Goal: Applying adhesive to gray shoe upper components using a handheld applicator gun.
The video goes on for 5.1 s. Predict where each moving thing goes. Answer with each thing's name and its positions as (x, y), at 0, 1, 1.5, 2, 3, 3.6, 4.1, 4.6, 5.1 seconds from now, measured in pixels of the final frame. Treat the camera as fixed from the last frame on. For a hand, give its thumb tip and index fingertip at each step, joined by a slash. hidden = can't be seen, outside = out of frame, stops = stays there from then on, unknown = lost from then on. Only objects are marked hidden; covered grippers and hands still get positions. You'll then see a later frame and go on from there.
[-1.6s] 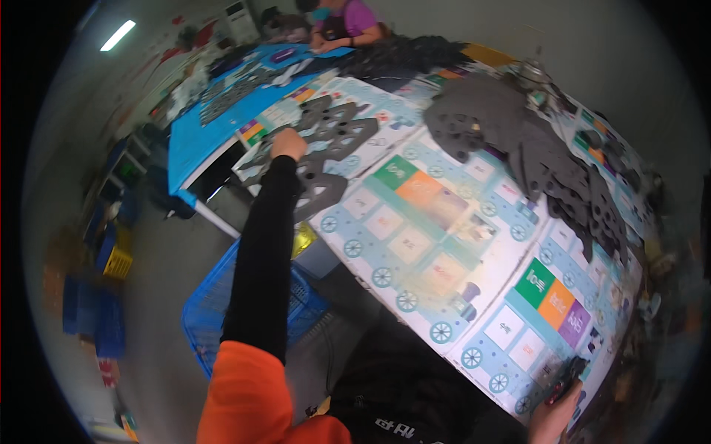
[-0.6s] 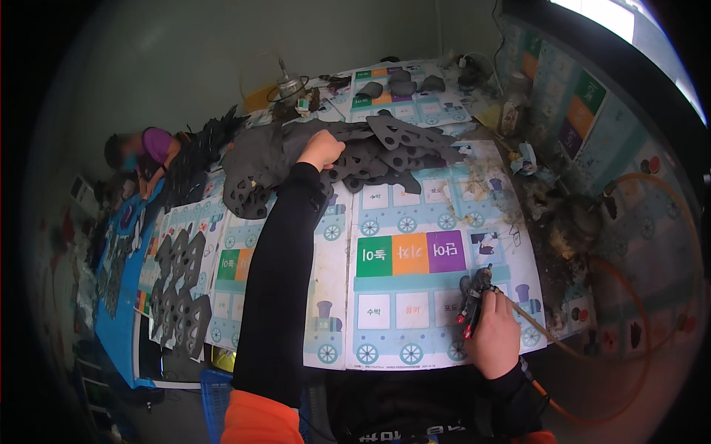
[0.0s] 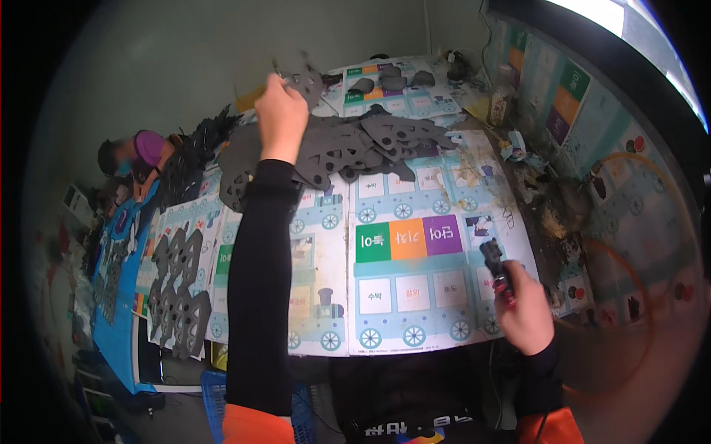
black adhesive applicator gun: (498, 270) (468, 316) (461, 321) (460, 321) (476, 302) (476, 281) (481, 264) (472, 259) (459, 265)
gray shoe upper piece: (302, 87) (420, 287) (414, 288) stops
left hand: (289, 91)/(284, 87) (386, 318)/(377, 321) (391, 322)/(380, 321) stops
right hand: (500, 297)/(503, 273) (479, 346)/(463, 319) (455, 353)/(459, 319) (456, 354)/(457, 319) (467, 332)/(474, 302) (473, 310)/(472, 298) (481, 296)/(479, 286) (473, 289)/(471, 279) (459, 294)/(457, 283)

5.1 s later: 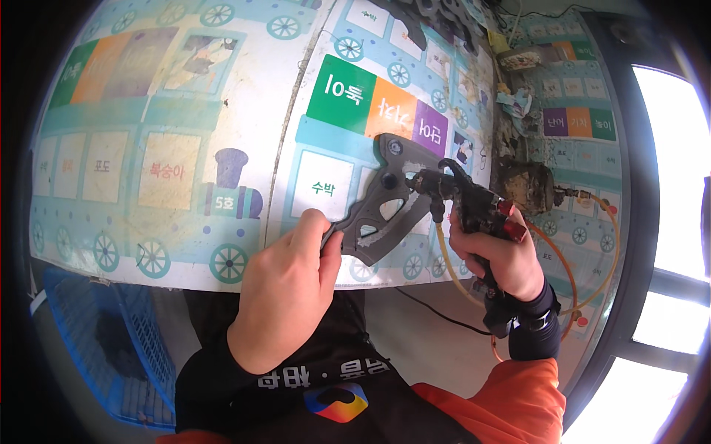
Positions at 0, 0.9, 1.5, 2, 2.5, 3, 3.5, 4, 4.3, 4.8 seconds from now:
black adhesive applicator gun: (471, 202) (470, 227) (455, 230) (451, 246) (450, 248) (434, 262) (468, 221) (454, 211) stops
gray shoe upper piece: (397, 195) (397, 196) (396, 193) (397, 194) (396, 195) (395, 195) (391, 156) hidden hidden hidden
left hand: (336, 241)/(321, 237) (336, 239)/(320, 234) (336, 238)/(322, 237) (336, 238)/(324, 239) (337, 239)/(324, 236) (339, 239)/(324, 237) (340, 205)/(320, 192) unknown
right hand: (458, 238)/(454, 219) (456, 260)/(450, 236) (438, 273)/(443, 219) (435, 291)/(436, 247) (437, 292)/(435, 247) (426, 298)/(421, 271) (457, 249)/(460, 219) (448, 226)/(463, 209) stops

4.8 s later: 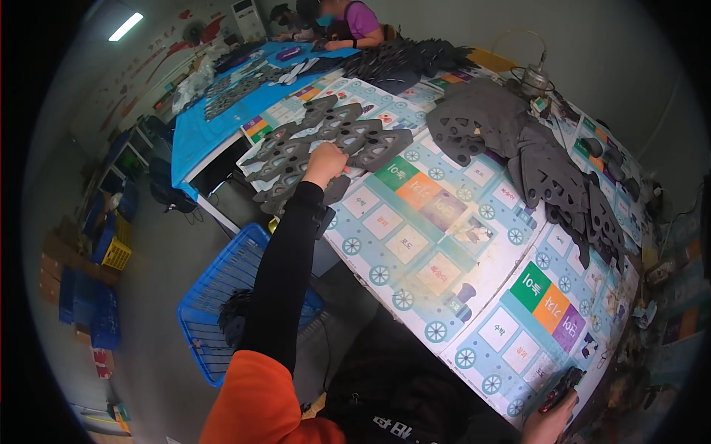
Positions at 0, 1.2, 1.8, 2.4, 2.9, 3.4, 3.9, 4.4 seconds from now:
black adhesive applicator gun: (561, 390) (555, 387) (554, 383) (619, 418) (579, 406) (538, 401) (528, 402) (523, 397)
gray shoe upper piece: hidden hidden (615, 201) (544, 337) (541, 350) (533, 349) stops
left hand: (344, 153)/(343, 165) (498, 166)/(486, 156) (609, 212)/(598, 197) (508, 326)/(522, 298) (491, 346)/(483, 345) (484, 356)/(481, 349) (484, 353)/(490, 346) unknown
right hand: (553, 399)/(570, 390) (539, 403)/(561, 393) (539, 397)/(557, 392) (595, 437)/(612, 409) (564, 437)/(566, 408) (528, 424)/(531, 402) (510, 428)/(525, 399) (509, 420)/(526, 393)

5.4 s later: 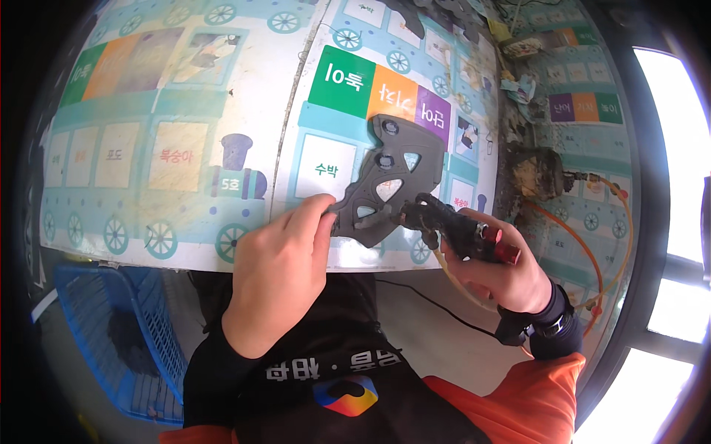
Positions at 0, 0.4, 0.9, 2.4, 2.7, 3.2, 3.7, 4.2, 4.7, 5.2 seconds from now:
black adhesive applicator gun: (458, 230) (473, 219) (485, 199) (472, 177) (473, 188) (475, 200) (462, 198) (453, 211) (462, 228) (449, 222)
right hand: (452, 271)/(450, 223) (456, 255)/(454, 226) (475, 235)/(469, 218) (461, 212)/(456, 200) (464, 226)/(457, 212) (461, 232)/(455, 214) (446, 232)/(442, 212) (442, 262)/(431, 229) (449, 269)/(444, 240) (440, 265)/(435, 215)

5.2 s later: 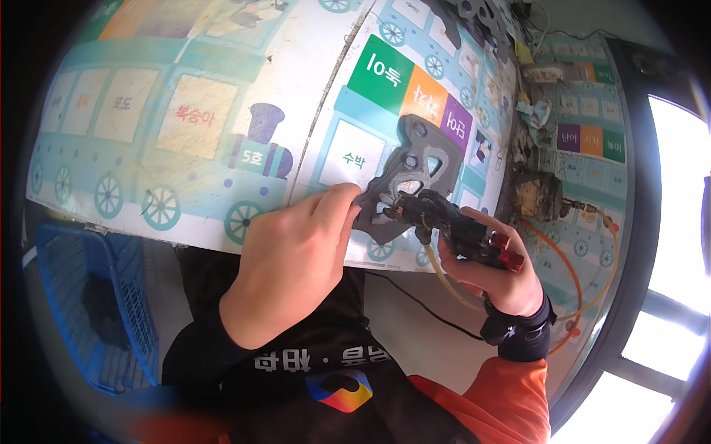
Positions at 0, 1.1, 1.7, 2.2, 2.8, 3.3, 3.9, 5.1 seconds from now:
black adhesive applicator gun: (461, 230) (469, 213) (463, 208) (463, 210) (461, 207) (466, 204) hidden (462, 203)
gray shoe upper piece: (414, 175) (391, 168) (365, 164) (377, 164) hidden hidden hidden hidden
left hand: (348, 213)/(354, 195) (329, 200)/(329, 187) (302, 200)/(296, 176) (317, 216)/(322, 188) unknown
right hand: (447, 270)/(447, 221) (461, 237)/(482, 214) (452, 234)/(478, 216) (452, 234)/(479, 216) (461, 224)/(478, 206) (461, 232)/(480, 212) (451, 236)/(478, 213) (448, 223)/(473, 212)

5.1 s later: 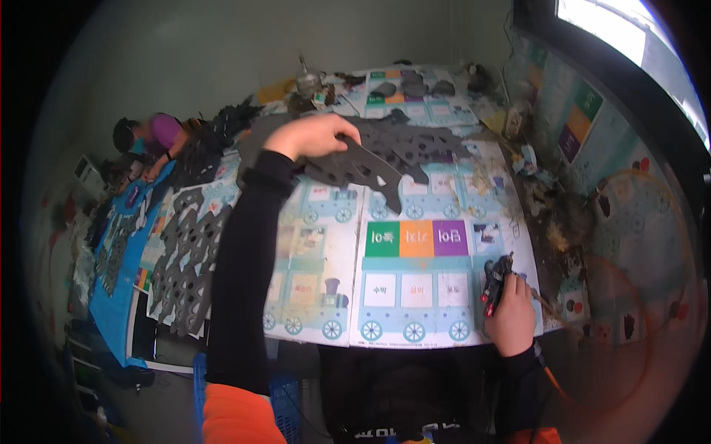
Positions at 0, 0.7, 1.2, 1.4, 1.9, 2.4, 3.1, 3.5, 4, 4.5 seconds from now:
black adhesive applicator gun: (495, 282) (577, 261) (479, 312) (463, 312) (459, 321) (458, 327) (451, 327) (469, 324) (466, 311) (471, 295)
gray shoe upper piece: (372, 166) (413, 260) (424, 286) (419, 289) stops
left hand: (343, 153)/(352, 147) (364, 290)/(359, 266) (386, 311)/(380, 307) (385, 318)/(378, 311) (390, 328)/(381, 319) stops
right hand: (495, 302)/(508, 283) (562, 302)/(555, 261) (487, 344)/(466, 324) (468, 344)/(452, 326) (456, 354)/(448, 331) (451, 361)/(455, 323) (448, 359)/(448, 331) (462, 359)/(467, 321) (459, 343)/(457, 325) (468, 326)/(464, 316)

